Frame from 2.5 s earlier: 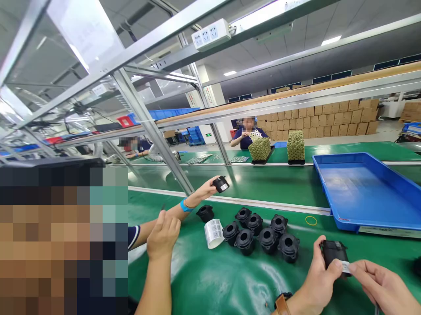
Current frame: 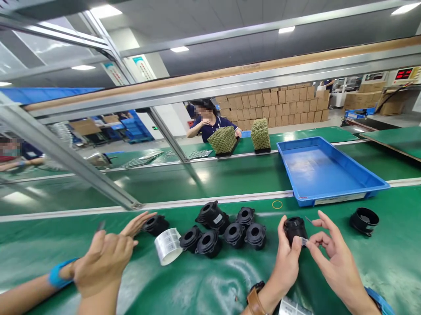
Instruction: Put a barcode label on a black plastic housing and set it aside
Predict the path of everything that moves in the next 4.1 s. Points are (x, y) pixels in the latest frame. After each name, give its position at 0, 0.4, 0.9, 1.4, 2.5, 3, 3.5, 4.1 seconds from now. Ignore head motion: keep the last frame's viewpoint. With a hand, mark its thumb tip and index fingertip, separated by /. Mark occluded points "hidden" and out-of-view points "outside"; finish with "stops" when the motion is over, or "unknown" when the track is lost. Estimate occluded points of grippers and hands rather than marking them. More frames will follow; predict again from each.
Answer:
white barcode label: (303, 241) (303, 240) (310, 235) (305, 238) stops
small grey label: hidden hidden (316, 212) (309, 215) stops
left hand: (296, 235)/(286, 217) (296, 234)/(286, 217) (290, 227)/(287, 217) (292, 229)/(292, 219) (294, 231)/(292, 220) (295, 232)/(292, 221) stops
right hand: (312, 239)/(318, 213) (312, 240)/(318, 214) (318, 231)/(326, 206) (310, 235)/(318, 209) (309, 235)/(316, 210) stops

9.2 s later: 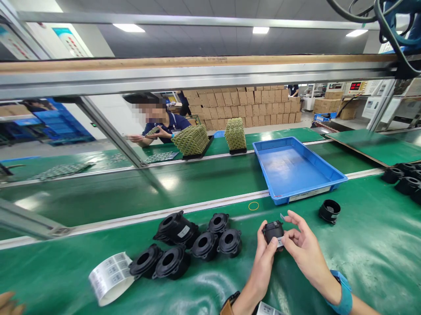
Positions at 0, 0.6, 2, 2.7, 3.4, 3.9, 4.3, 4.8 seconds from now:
black plastic housing: (274, 235) (273, 234) (276, 236) (282, 235) (287, 230) (312, 211) (314, 209) (318, 210)
white barcode label: (280, 242) (281, 238) (278, 239) (286, 243) (291, 237) hidden hidden hidden
small grey label: (282, 217) (287, 212) (276, 210) (281, 205) (286, 202) (317, 187) (317, 189) (295, 203)
left hand: (272, 235)/(267, 222) (273, 237)/(266, 222) (271, 231)/(276, 223) (276, 237)/(276, 221) (279, 235)/(278, 223) (275, 233)/(278, 224) (270, 237)/(272, 226) (247, 248)/(246, 230)
right hand: (281, 235)/(287, 213) (287, 229)/(292, 210) (279, 250)/(281, 212) (283, 253)/(286, 207) (287, 242)/(288, 204) (316, 209)/(317, 185) (309, 210)/(310, 189) (295, 221)/(295, 201)

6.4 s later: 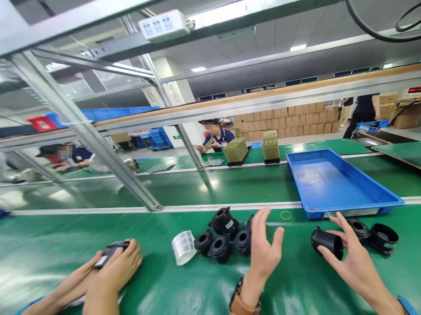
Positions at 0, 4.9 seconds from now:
black plastic housing: (327, 243) outside
left hand: (277, 227)/(268, 209) outside
right hand: (322, 242)/(336, 213) (358, 226)/(358, 213)

